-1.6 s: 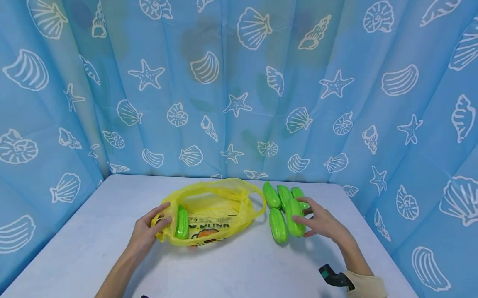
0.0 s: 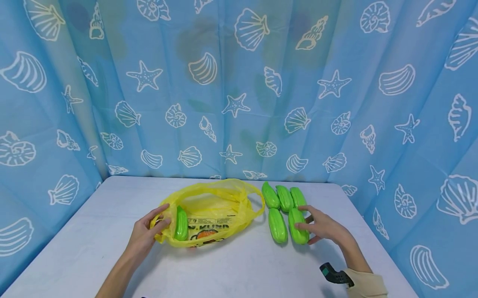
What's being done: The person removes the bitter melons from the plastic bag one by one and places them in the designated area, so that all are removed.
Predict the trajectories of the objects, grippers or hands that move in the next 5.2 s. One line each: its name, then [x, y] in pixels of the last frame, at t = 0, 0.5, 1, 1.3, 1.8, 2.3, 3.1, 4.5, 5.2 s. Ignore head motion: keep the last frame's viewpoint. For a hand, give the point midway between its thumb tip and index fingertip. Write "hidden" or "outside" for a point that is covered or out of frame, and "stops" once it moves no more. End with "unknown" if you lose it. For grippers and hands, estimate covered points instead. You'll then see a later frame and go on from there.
right hand: [298, 215] [297, 216] [296, 216] [295, 214] [294, 214] [294, 214] [297, 212] [293, 208] [277, 214]

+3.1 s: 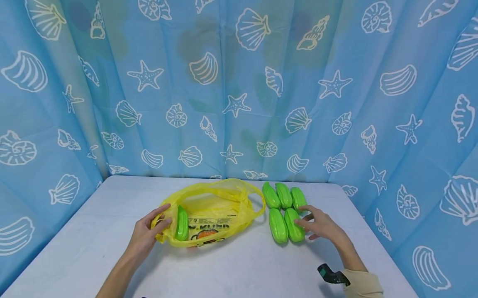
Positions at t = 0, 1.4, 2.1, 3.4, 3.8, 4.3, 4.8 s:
right hand: [298, 212] [293, 208] [277, 214] [242, 211] [229, 212] [217, 214] [208, 214]

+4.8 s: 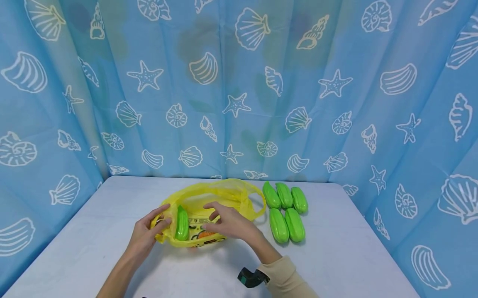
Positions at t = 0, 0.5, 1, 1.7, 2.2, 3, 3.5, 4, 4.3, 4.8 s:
right hand: [208, 214] [201, 216] [198, 215] [190, 211] [187, 213] [187, 215] [187, 216] [189, 215] [192, 215] [196, 215]

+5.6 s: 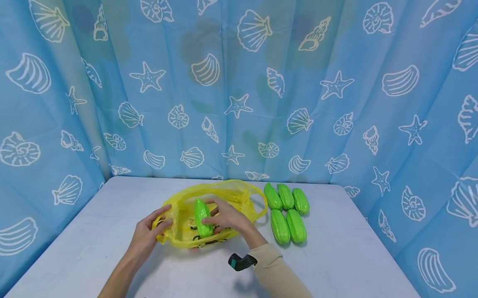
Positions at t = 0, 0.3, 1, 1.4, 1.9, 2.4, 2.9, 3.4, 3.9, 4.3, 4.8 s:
green bitter melon: [203, 219] [209, 214] [217, 211] [224, 210] [231, 211] [240, 213] [253, 215] [266, 215] [277, 213] [285, 213] [287, 215]
right hand: [208, 209] [214, 205] [223, 202] [229, 200] [235, 201] [244, 204] [257, 205] [270, 206] [279, 204] [286, 203] [289, 204]

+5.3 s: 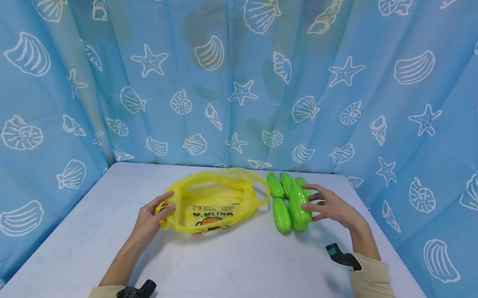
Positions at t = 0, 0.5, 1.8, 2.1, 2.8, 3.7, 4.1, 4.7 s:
green bitter melon: [300, 204] [314, 204] [314, 214] stops
right hand: [303, 194] [316, 195] [315, 206] [315, 206] [313, 205] [313, 205] stops

